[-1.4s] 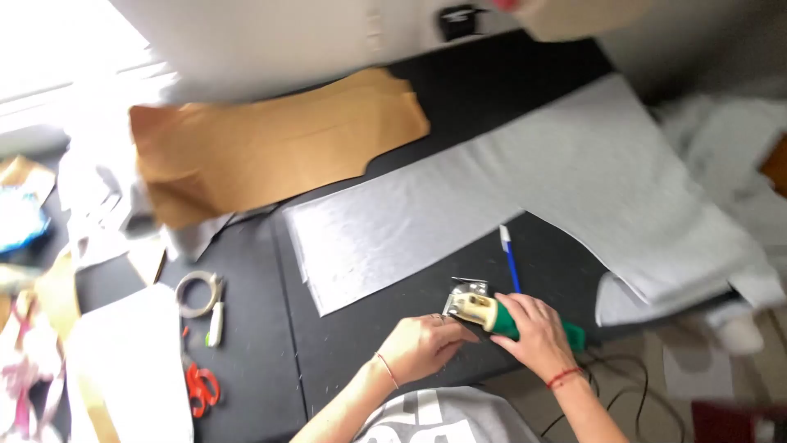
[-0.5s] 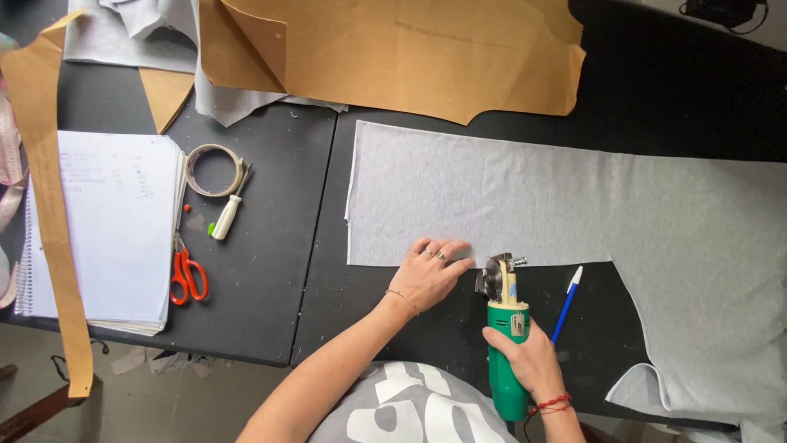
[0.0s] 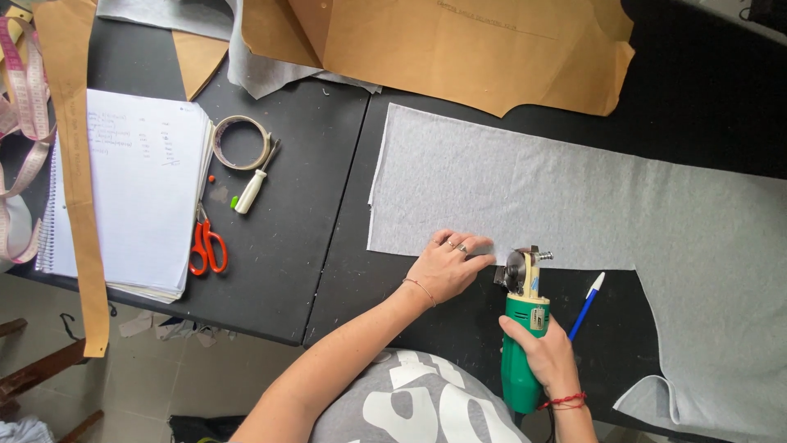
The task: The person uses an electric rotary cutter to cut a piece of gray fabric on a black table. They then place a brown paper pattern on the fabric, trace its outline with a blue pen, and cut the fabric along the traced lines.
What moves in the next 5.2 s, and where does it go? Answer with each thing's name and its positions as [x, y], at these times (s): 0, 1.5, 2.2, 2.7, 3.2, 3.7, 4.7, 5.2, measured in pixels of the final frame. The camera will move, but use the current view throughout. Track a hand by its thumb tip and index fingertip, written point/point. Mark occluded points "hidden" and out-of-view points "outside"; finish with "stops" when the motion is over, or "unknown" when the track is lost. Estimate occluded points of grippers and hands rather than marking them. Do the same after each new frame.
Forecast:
green electric rotary cutter: [524, 325] [553, 242] [539, 195] [541, 305] [509, 365] [478, 334] [385, 254] [430, 318]
gray fabric panel: hidden hidden [435, 180] [403, 243] [400, 271] [397, 267] [410, 250] [410, 250]
left hand: [475, 258]/[489, 259] [489, 254]/[483, 252] [489, 256]/[483, 252] [398, 311]/[411, 319] [425, 342]/[432, 333] [426, 342]/[430, 336] [415, 332]/[421, 341] [166, 376]/[177, 355]
right hand: [502, 318]/[513, 325] [529, 255]/[546, 248] [493, 192]/[518, 200] [523, 317]/[527, 312] [495, 385]/[501, 358] [463, 360]/[475, 332] [369, 284]/[392, 260] [416, 335]/[421, 333]

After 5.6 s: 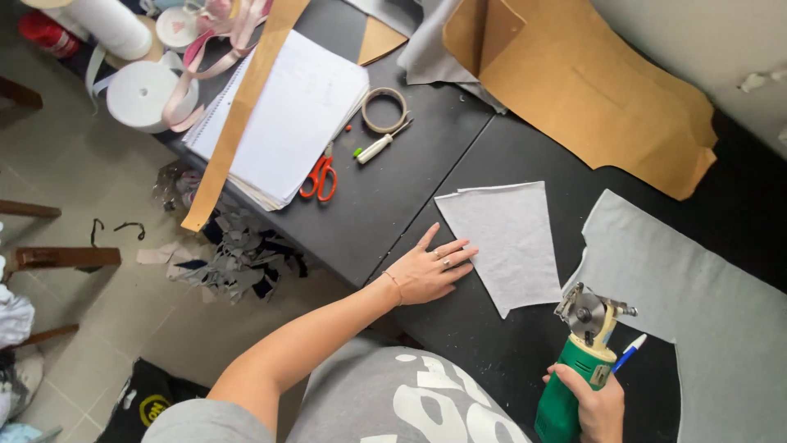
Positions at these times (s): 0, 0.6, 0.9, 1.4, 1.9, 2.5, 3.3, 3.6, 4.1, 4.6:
green electric rotary cutter: [583, 364] [554, 428] [514, 442] outside [517, 436] [513, 415] outside [434, 417] [430, 363] [450, 353]
gray fabric panel: [507, 240] [518, 294] [510, 304] [598, 296] [512, 284] stops
left hand: [454, 287]/[472, 265] [472, 297]/[488, 295] [508, 280]/[500, 258] [551, 269]/[547, 255] [464, 350]/[483, 352] [460, 365]/[469, 366] [466, 304]/[465, 304] [447, 320]/[461, 325] [447, 315]/[463, 320] [448, 312]/[463, 319]
right hand: [556, 366]/[559, 366] [531, 420]/[540, 423] [495, 432]/[501, 436] [505, 442]/outside [499, 435]/[508, 440] [493, 414]/[504, 407] outside [420, 403]/[419, 412] [432, 344]/[416, 355] [452, 337]/[428, 346]

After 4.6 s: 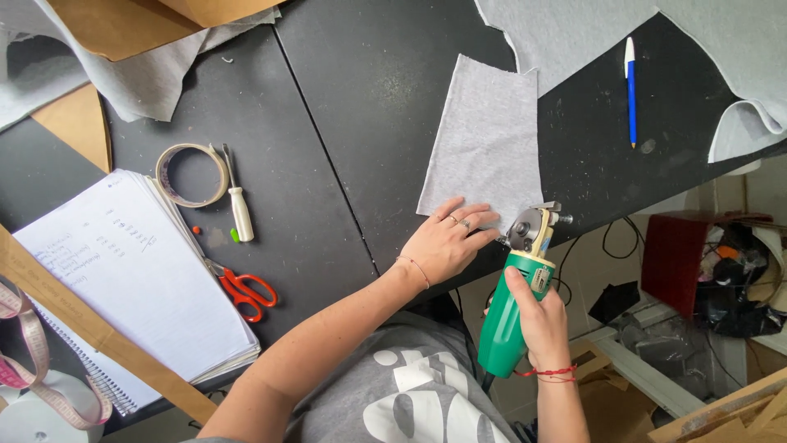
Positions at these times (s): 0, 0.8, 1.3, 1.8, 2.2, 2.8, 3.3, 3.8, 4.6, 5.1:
green electric rotary cutter: [524, 281] [538, 262] [608, 323] [613, 253] [610, 240] [591, 267] [566, 255] [520, 240] [470, 222] [565, 240]
small gray fabric corner scrap: hidden hidden hidden hidden [516, 274] [354, 257] [354, 257] [354, 257] [354, 257] [347, 248]
left hand: [478, 241]/[496, 233] [477, 242]/[494, 233] [488, 245]/[500, 240] [529, 272]/[538, 248] [513, 302]/[520, 295] [427, 265]/[437, 244] [430, 250]/[435, 229] [429, 249]/[429, 231] [412, 256]/[414, 258] [385, 238]/[377, 245]
right hand: [510, 269]/[501, 294] [513, 241]/[510, 272] [591, 323]/[587, 323] [593, 261]/[598, 254] [587, 254]/[601, 237] [575, 283]/[577, 264] [548, 282]/[554, 246] [501, 271]/[512, 231] [463, 256]/[470, 217] [547, 250]/[547, 237]

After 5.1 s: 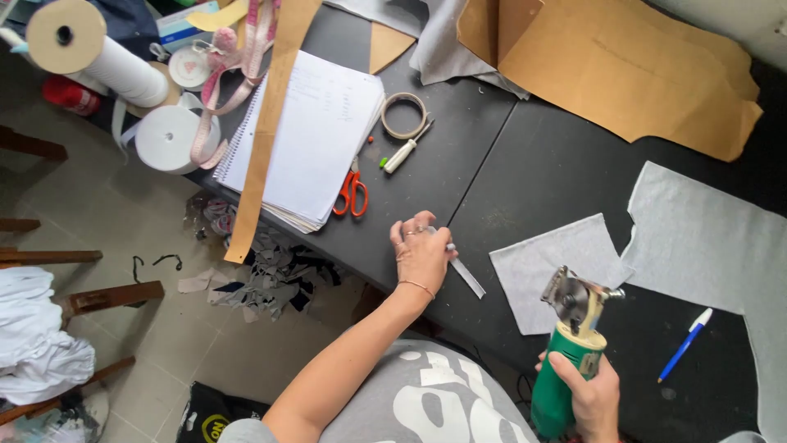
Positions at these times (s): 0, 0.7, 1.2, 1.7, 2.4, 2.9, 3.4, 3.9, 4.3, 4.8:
green electric rotary cutter: [572, 354] [588, 342] [539, 297] [502, 263] [426, 190] stops
large gray fabric: [732, 265] [732, 265] [732, 265] [732, 265] [732, 265] outside outside outside outside outside
gray fabric panel: [553, 261] [553, 261] [541, 259] outside outside hidden hidden hidden hidden hidden
blue pen with white cap: [684, 346] [684, 346] [684, 346] [684, 346] [684, 346] [700, 350] outside outside outside outside
left hand: [450, 253]/[443, 250] [391, 300]/[389, 302] [526, 251]/[529, 234] outside [605, 212]/[613, 197] [709, 244]/[665, 236] outside [776, 46]/[786, 21] outside/[769, 347] outside
right hand: [552, 352]/[556, 350] [567, 341]/[571, 341] unknown

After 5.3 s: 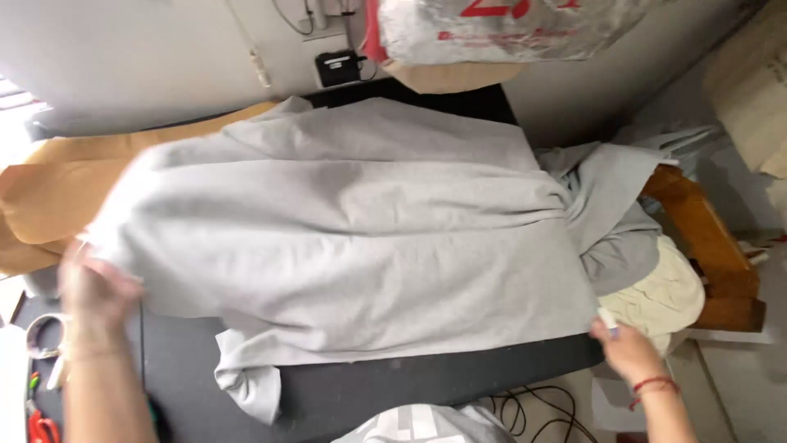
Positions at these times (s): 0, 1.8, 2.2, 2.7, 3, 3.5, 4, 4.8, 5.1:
large gray fabric: [369, 234] [382, 241] [379, 253] [385, 260] [371, 251] [333, 241] [326, 242] [287, 255] [290, 251]
blue pen with white cap: [610, 325] [658, 340] [538, 334] [551, 351] [488, 296] [386, 219] [345, 287] [317, 322] [316, 325]
left hand: [103, 244]/[115, 218] [189, 387]/[165, 404] [253, 406]/[244, 398] [234, 425]/[230, 423] [193, 297]/[174, 291] [150, 255]/[126, 269] [299, 358]/[277, 334] outside outside
right hand: [593, 317]/[594, 332] [657, 288]/[651, 288] [544, 343]/[540, 333] [553, 355]/[551, 359] [491, 277]/[479, 266] [383, 227]/[390, 205] [350, 295]/[346, 270] [328, 331]/[321, 305] [326, 331]/[319, 306]

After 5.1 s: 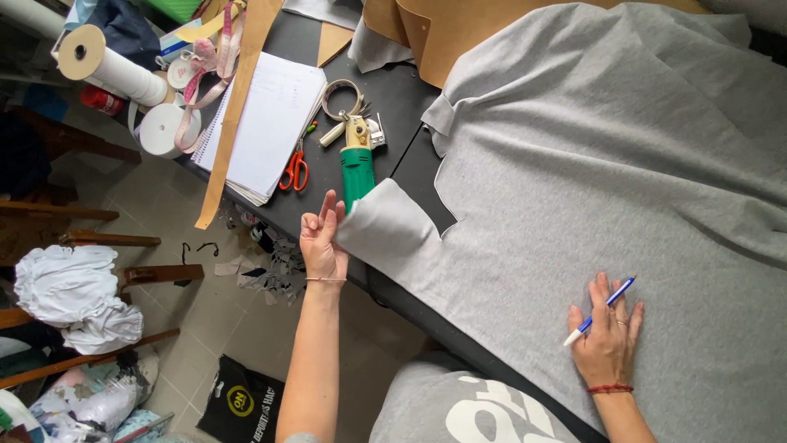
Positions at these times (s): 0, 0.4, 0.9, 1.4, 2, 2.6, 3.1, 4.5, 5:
large gray fabric: [609, 209] [605, 205] [610, 213] [606, 216] [630, 210] stops
blue pen with white cap: [599, 311] [594, 307] [594, 308] [595, 310] [596, 309] [600, 313] [616, 315] hidden hidden
large brown paper pattern: [449, 27] [449, 27] [449, 27] [449, 27] [449, 27] outside outside [702, 395] [738, 250]
left hand: [331, 213]/[316, 229] [367, 217]/[340, 225] [356, 215]/[345, 218] [326, 221]/[317, 217] [398, 161]/[400, 149] [403, 4]/[406, 21] outside [479, 297]/[464, 280] [486, 103]/[469, 90]
right hand: [574, 311]/[591, 286] [569, 309]/[587, 283] [568, 310]/[584, 286] [569, 311]/[584, 287] [570, 309]/[585, 285] [575, 311]/[592, 288] [582, 315]/[610, 286] unknown

